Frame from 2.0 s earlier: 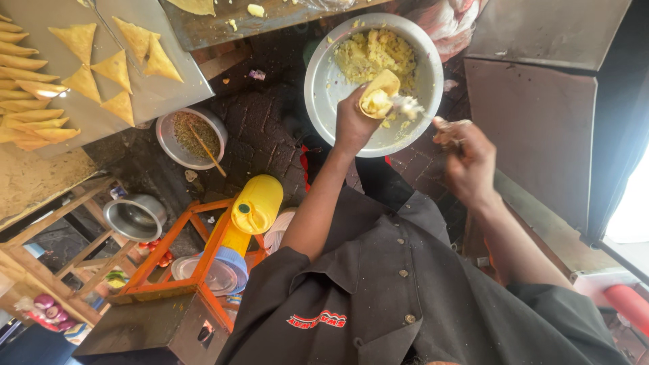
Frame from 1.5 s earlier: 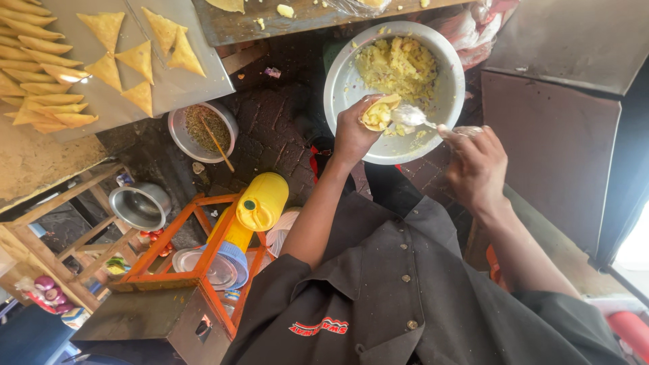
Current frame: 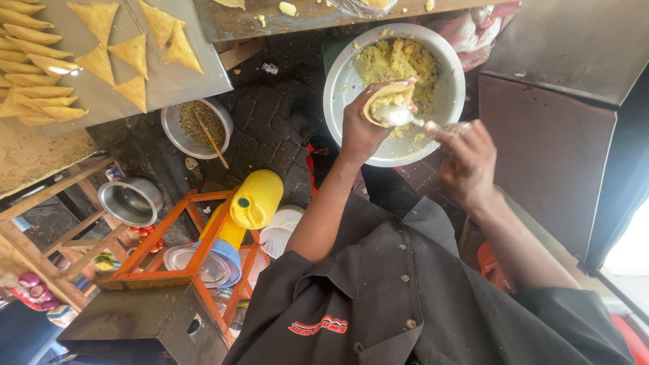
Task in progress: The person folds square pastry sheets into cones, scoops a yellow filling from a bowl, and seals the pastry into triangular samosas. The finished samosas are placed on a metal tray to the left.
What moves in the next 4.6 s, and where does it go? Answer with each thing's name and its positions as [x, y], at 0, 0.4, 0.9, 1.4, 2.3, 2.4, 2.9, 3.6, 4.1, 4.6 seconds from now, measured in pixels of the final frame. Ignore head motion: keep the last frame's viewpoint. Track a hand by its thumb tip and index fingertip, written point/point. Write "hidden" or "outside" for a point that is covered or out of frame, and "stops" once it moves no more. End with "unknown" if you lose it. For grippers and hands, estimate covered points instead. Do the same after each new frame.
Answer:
filled samosa pastry: [388, 104] [367, 103] [345, 92] [387, 153] [450, 221] [449, 224] [439, 255] [446, 267] [457, 264] [445, 260]
metal spoon: [410, 119] [404, 105] hidden hidden hidden hidden hidden hidden hidden hidden
left hand: [408, 117]/[401, 83] [388, 106]/[380, 81] [368, 110]/[357, 84] [411, 175]/[402, 135] [443, 230]/[436, 194] [451, 238]/[444, 198] [461, 253]/[458, 211] [465, 257]/[466, 217] [454, 272]/[472, 239] [437, 253]/[447, 223]
right hand: [457, 145]/[436, 126] [452, 128]/[431, 111] [417, 94]/[413, 79] [406, 190]/[406, 178] [431, 274]/[440, 275] [430, 272]/[439, 263] [447, 299]/[437, 284] [450, 313]/[477, 311] [521, 314]/[534, 326] [475, 296]/[488, 281]

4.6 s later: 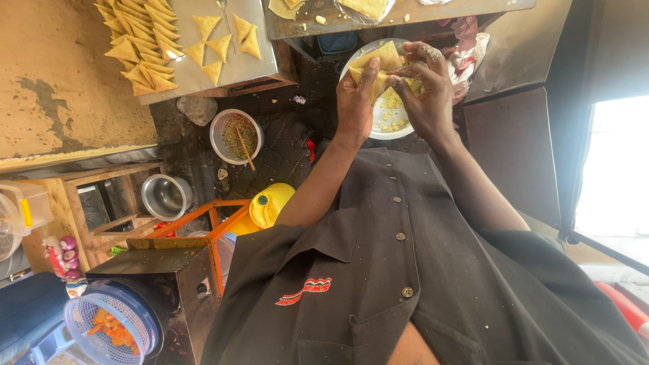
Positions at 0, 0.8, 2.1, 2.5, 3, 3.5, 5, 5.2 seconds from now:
filled samosa pastry: [376, 67] [343, 24] outside outside outside outside outside outside
left hand: [373, 64]/[378, 57] [347, 29]/[346, 15] outside outside outside outside outside outside
right hand: [391, 80]/[395, 70] [363, 33]/[373, 16] [329, 2]/outside [350, 10]/[355, 4] [353, 24]/[355, 15] [317, 29]/[323, 24] outside outside

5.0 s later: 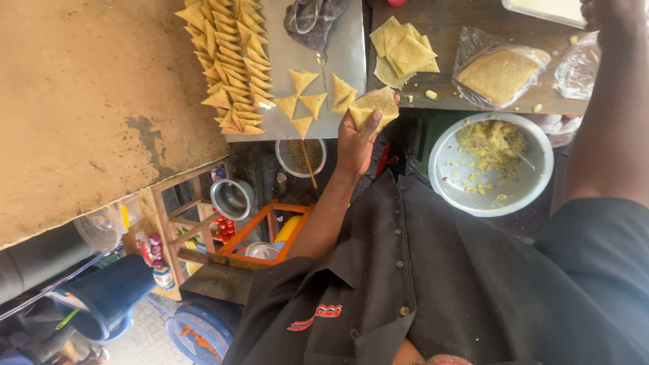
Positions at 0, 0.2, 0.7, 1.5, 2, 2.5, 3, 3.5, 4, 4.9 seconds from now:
filled samosa pastry: [373, 108] [397, 124] [491, 215] [529, 289] [533, 297] [505, 285] [507, 291] [512, 292] [506, 285] [535, 320]
left hand: [379, 110]/[383, 92] [397, 130]/[407, 106] [484, 225]/[502, 204] [515, 299]/[531, 277] [521, 315]/[545, 298] [493, 292]/[505, 269] [519, 291]/[526, 273] [524, 290]/[529, 273] [504, 284]/[507, 255] [542, 330]/[541, 273]
right hand: outside [582, 55]/[574, 62] [529, 252]/[523, 225] [563, 307]/[537, 297] [551, 326]/[531, 299] [540, 309]/[535, 288] [516, 307]/[521, 303] [519, 303]/[533, 305] [531, 304]/[548, 283] [555, 321]/[553, 292]

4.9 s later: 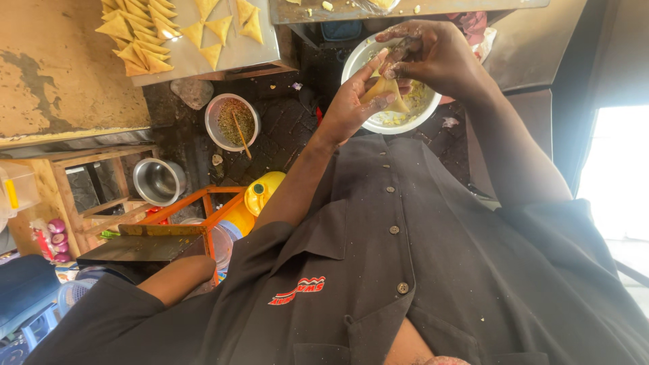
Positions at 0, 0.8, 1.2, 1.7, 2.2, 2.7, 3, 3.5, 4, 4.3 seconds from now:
filled samosa pastry: [386, 93] [393, 74] [401, 70] [398, 77] [410, 53] [431, 108] [429, 111] [374, 82] [279, 50] [262, 43]
left hand: [392, 98]/[386, 55] [394, 49]/[408, 55] [409, 36]/[405, 51] [403, 62]/[409, 61] [425, 48]/[430, 36] [443, 89]/[450, 81] [445, 87]/[453, 87] [360, 63]/[366, 58] [237, 12]/[252, 11] [238, 23]/[243, 18]
right hand: [393, 69]/[381, 36] [411, 25]/[409, 1] [416, 7]/outside [427, 21]/[426, 10] [449, 56]/[463, 39] [469, 78]/[482, 63] [453, 86]/[471, 70] [368, 79]/[376, 57] [273, 20]/[272, 18] [255, 15]/[253, 15]

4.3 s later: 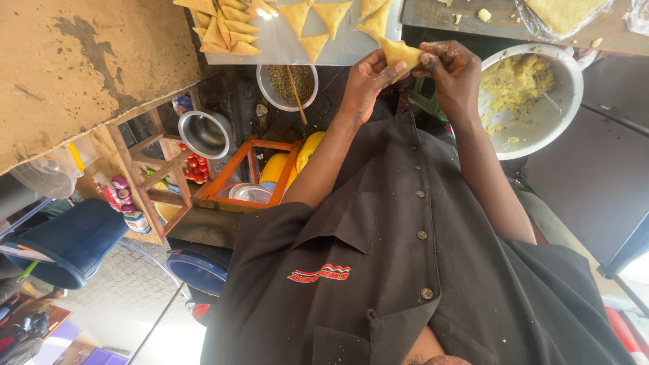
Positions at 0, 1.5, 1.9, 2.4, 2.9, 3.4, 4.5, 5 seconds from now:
filled samosa pastry: [400, 55] outside stops
metal spoon: [553, 103] [553, 103] [553, 103] [553, 103] [552, 107] [551, 110] [544, 110] [537, 102]
empty pastry cone: hidden hidden [510, 48] [543, 150] [531, 153] [570, 119] [528, 110] [521, 123]
left hand: [400, 63]/[400, 43] [387, 29]/[384, 19] [488, 64]/[498, 53] [524, 163]/[532, 148] [557, 157]/[549, 146] [593, 132]/[593, 110] [549, 117]/[547, 107] [542, 128]/[539, 120]

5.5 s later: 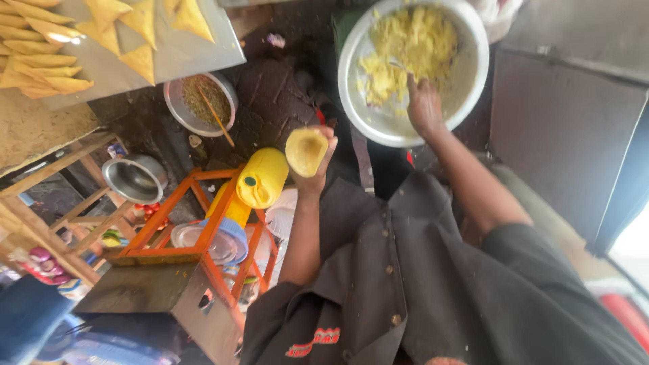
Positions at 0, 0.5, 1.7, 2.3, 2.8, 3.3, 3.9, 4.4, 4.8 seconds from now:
metal spoon: [399, 66] [407, 54] [395, 77] [397, 88] [395, 83] [377, 44] [381, 63] [384, 65] [377, 65]
empty pastry cone: [306, 151] [311, 159] [341, 109] [343, 113] [343, 110] [343, 105] [342, 98] [335, 95] [335, 93]
left hand: [335, 139]/[322, 133] [341, 144]/[326, 138] [356, 120]/[336, 103] [358, 112]/[338, 95] [359, 114]/[343, 97] [358, 113]/[343, 99] [358, 106]/[340, 91] [352, 102]/[333, 85] [353, 101]/[338, 86]
right hand: [421, 90]/[413, 59] [422, 80]/[411, 52] [414, 106]/[401, 87] [420, 105]/[407, 82] [412, 96]/[400, 80] [400, 83]/[388, 59] [400, 91]/[386, 67] [401, 98]/[388, 75] [396, 93]/[386, 68]

